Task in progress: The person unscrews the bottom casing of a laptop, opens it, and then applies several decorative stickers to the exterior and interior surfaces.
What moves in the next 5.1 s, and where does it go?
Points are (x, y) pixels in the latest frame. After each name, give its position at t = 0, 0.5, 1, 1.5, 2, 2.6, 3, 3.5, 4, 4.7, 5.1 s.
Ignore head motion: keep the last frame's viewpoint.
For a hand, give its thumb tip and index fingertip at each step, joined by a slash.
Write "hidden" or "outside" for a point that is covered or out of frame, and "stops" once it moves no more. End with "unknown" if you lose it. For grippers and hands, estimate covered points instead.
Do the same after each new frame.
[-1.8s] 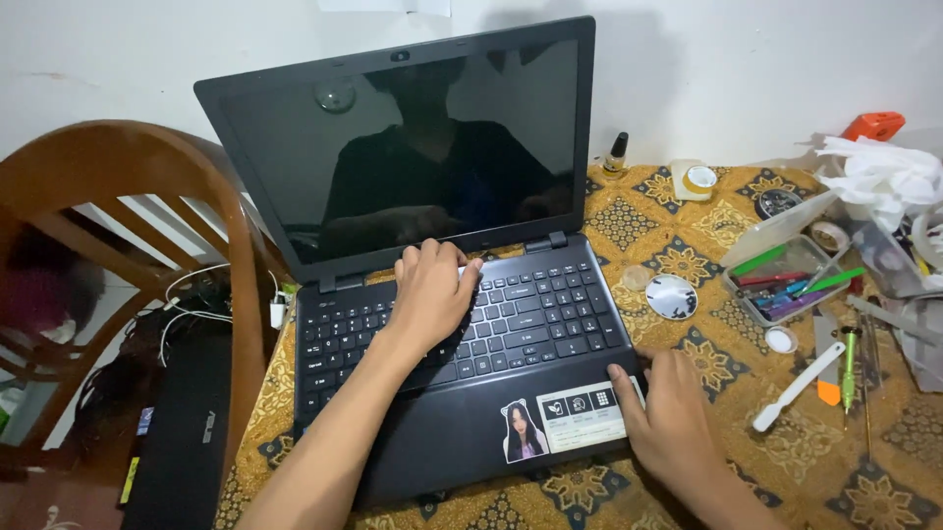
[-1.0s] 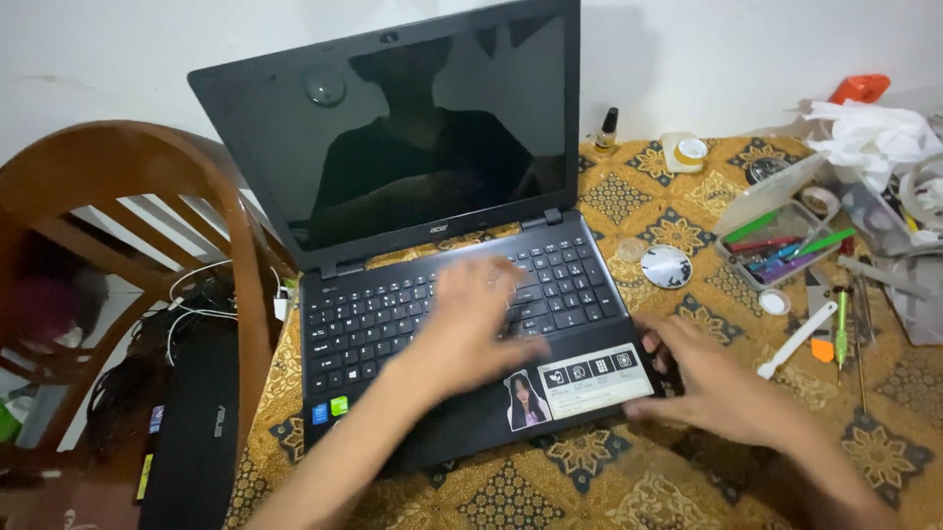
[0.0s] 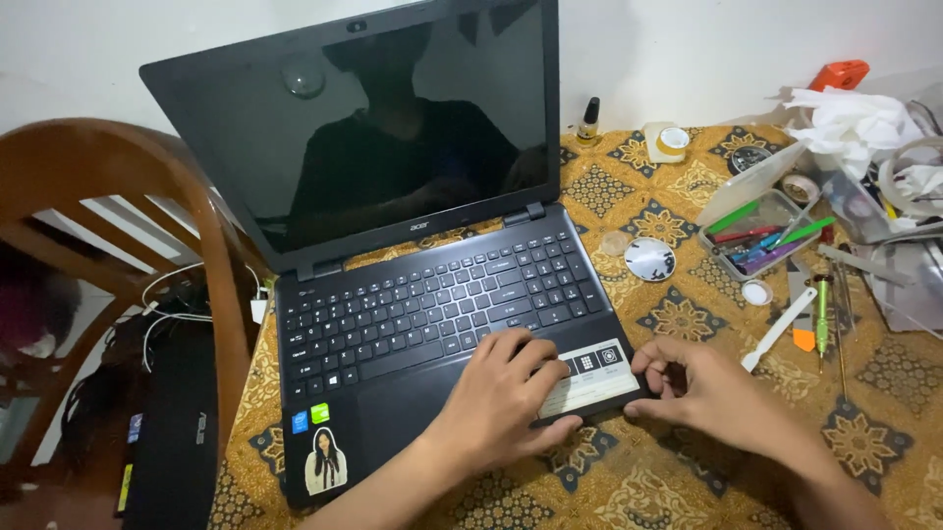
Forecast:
metal scraper with orange tip: (800, 308) (800, 308) (800, 308) (800, 308) (800, 308) (820, 281) outside outside outside stops
white toothbrush: (779, 328) (779, 328) (798, 358) (863, 403) stops
right hand: (631, 414)/(637, 382) (756, 316)/(759, 312) (797, 321)/(810, 307) (761, 258)/(772, 261) (748, 257)/(779, 266) (793, 313)/(812, 313) outside outside (741, 258)/(765, 278) (733, 259)/(780, 266) (746, 256)/(757, 258)

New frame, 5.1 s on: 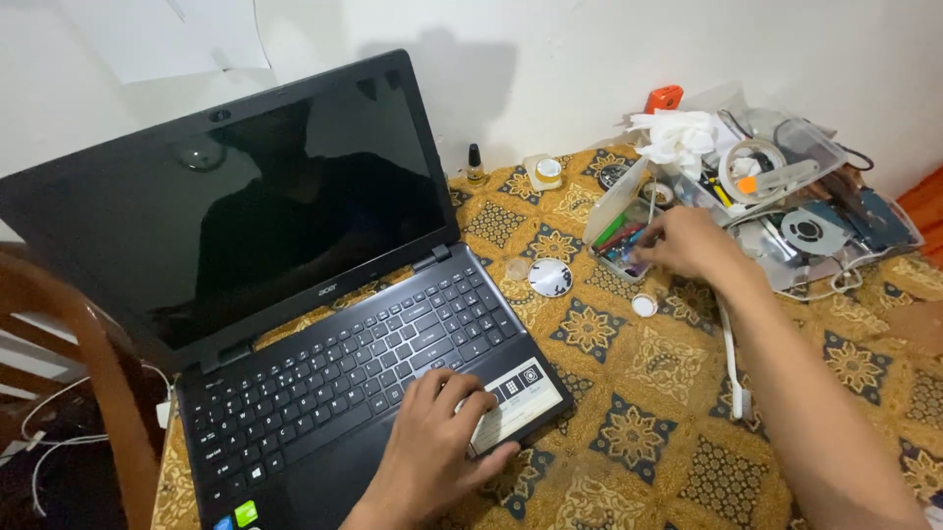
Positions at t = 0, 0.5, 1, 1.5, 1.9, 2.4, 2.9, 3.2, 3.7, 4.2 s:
blue plastic pry pick: hidden (626, 253) (627, 253) (632, 249) (636, 244) (613, 274) (537, 355) (546, 345) stops
left hand: (517, 444)/(493, 405) (615, 289)/(617, 271) (625, 272)/(616, 269) (643, 255)/(631, 285) (639, 263)/(635, 276) (578, 308)/(582, 295) (513, 434)/(504, 383) (517, 375)/(518, 341) (506, 340)/(521, 324) (506, 340)/(528, 332)
right hand: (629, 258)/(639, 259) (646, 256)/(637, 248) (629, 261)/(624, 250) (619, 268)/(623, 263) (635, 259)/(631, 267) (619, 275)/(608, 283) (551, 354)/(546, 357) (559, 347)/(552, 355) (555, 351)/(548, 366) (555, 345)/(551, 368)

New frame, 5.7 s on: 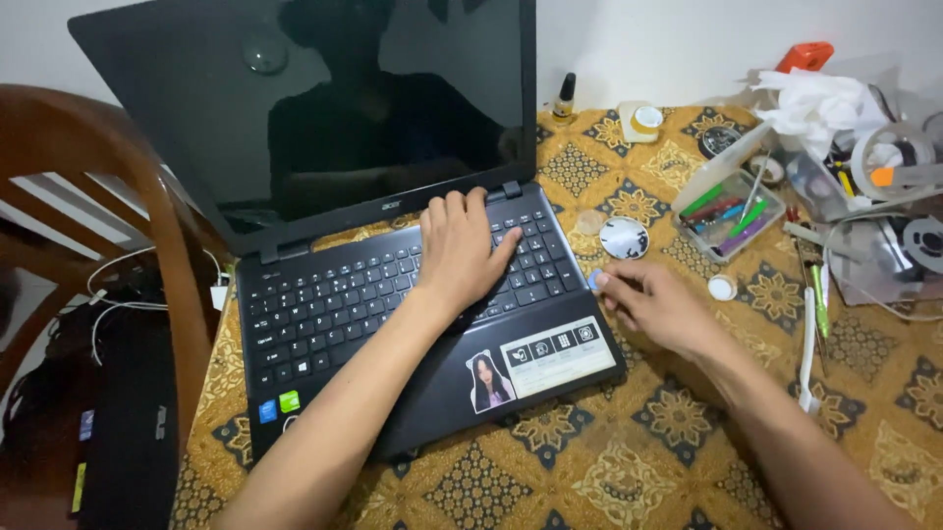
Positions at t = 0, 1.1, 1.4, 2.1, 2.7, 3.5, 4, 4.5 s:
blue plastic pry pick: (595, 278) (634, 364) (629, 370) (631, 378) (632, 378) (620, 388) (577, 404) (521, 425)
left hand: (519, 238)/(480, 197) (594, 399)/(604, 323) (591, 399)/(610, 329) (614, 384)/(619, 349) (627, 414)/(624, 393) (613, 391)/(624, 395) (569, 407)/(580, 409) (515, 424)/(524, 427)
right hand: (606, 288)/(602, 310) (638, 373)/(629, 386) (636, 380)/(622, 378) (637, 381)/(630, 378) (639, 379)/(634, 369) (630, 358)/(615, 341) (631, 355)/(613, 342) (628, 390)/(621, 348)

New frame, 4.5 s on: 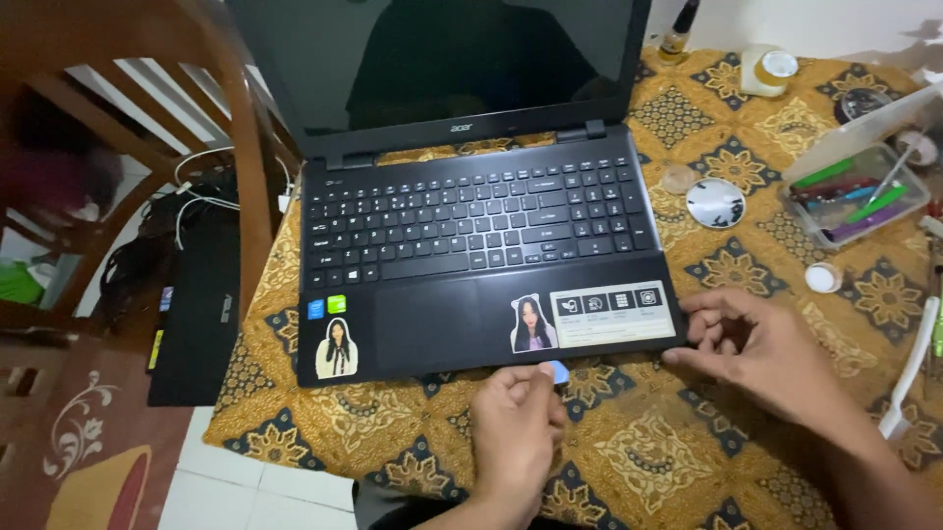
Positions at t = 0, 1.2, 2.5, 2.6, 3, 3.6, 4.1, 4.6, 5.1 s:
blue plastic pry pick: (556, 372) (593, 368) (523, 370) (503, 372) (441, 381) (374, 385) (323, 392) (258, 386) (337, 380)
left hand: (549, 370)/(558, 374) (581, 367)/(592, 373) (511, 376)/(521, 370) (492, 378)/(504, 373) (431, 385)/(444, 382) (361, 388)/(376, 391) (312, 389)/(322, 395) (252, 385)/(266, 388) (445, 393)/(444, 397)
right hand: (678, 363)/(680, 319) (673, 363)/(675, 311) (679, 362)/(672, 318) (680, 361)/(672, 318) (683, 358)/(677, 312) (687, 356)/(677, 305) (688, 353)/(677, 305) (697, 351)/(686, 301) (693, 352)/(686, 299)

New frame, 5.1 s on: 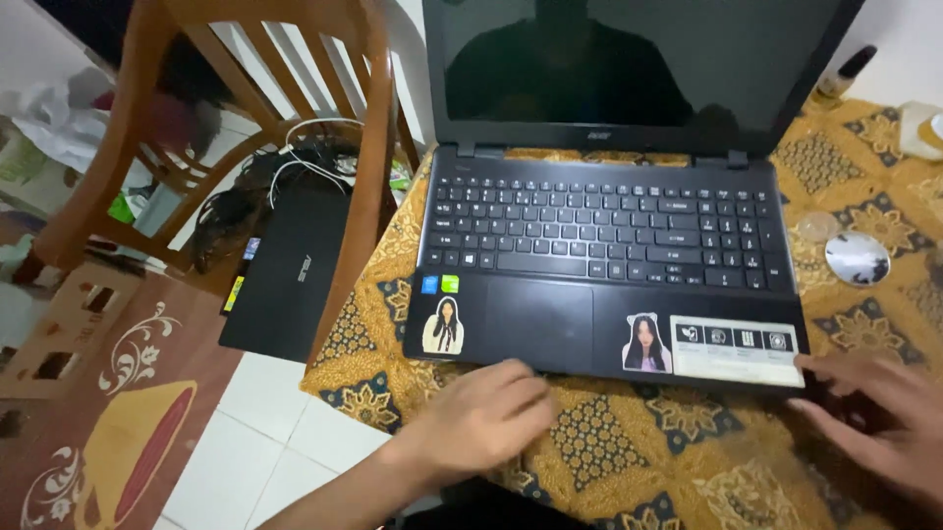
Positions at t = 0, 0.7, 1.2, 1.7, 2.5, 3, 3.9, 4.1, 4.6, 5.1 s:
blue plastic pry pick: (443, 363) (563, 379) (459, 378) (449, 384) (434, 393) (419, 379) (389, 362) (388, 359) (388, 353) (388, 350)
left hand: (552, 398)/(553, 402) (565, 375)/(551, 405) (466, 382)/(455, 395) (404, 380)/(400, 373) (433, 393)/(415, 399) (413, 376)/(386, 382) (388, 362)/(397, 347) (390, 361)/(397, 347) (390, 357)/(402, 339) (390, 348)/(404, 337)
right hand: (799, 411)/(801, 354) (792, 417)/(795, 360) (801, 421)/(794, 366) (825, 435)/(798, 380) (804, 418)/(798, 364) (809, 424)/(800, 360) (803, 419)/(800, 363) (805, 420)/(802, 362) (772, 401)/(800, 354) (670, 389)/(657, 343)

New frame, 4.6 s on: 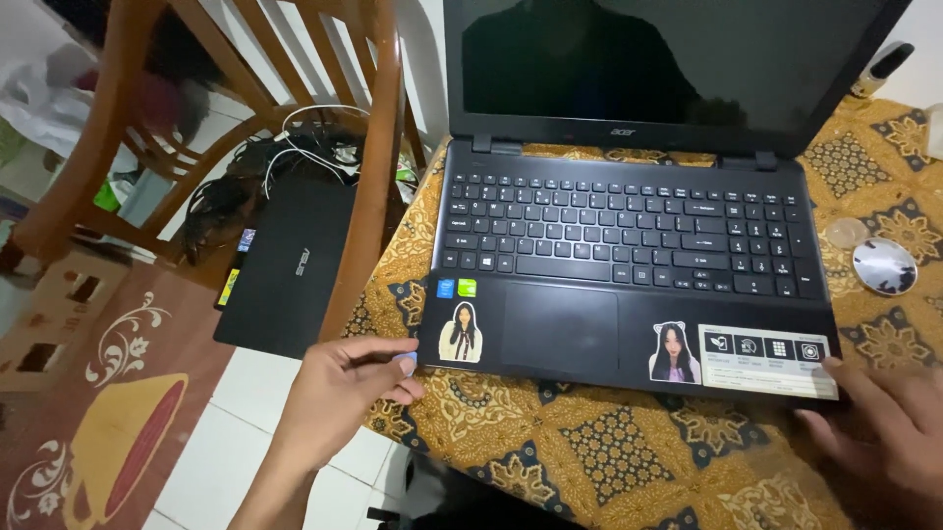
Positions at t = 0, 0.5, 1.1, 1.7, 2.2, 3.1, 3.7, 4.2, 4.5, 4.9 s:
blue plastic pry pick: (408, 359) (409, 356) (408, 354) (414, 329) (421, 275) (422, 274) (424, 288) (417, 310) stops
left hand: (412, 364)/(422, 344) (412, 354)/(424, 343) (413, 356)/(422, 343) (417, 327)/(425, 319) (426, 270)/(433, 263) (428, 272)/(410, 264) (426, 286)/(430, 277) (420, 307)/(425, 301) (417, 309)/(420, 308) (419, 308)/(420, 310)
right hand: (802, 415)/(834, 368) (699, 400)/(690, 355) (597, 374)/(574, 371) (599, 377)/(581, 379) (601, 377)/(580, 377) (600, 386)/(579, 378) stops

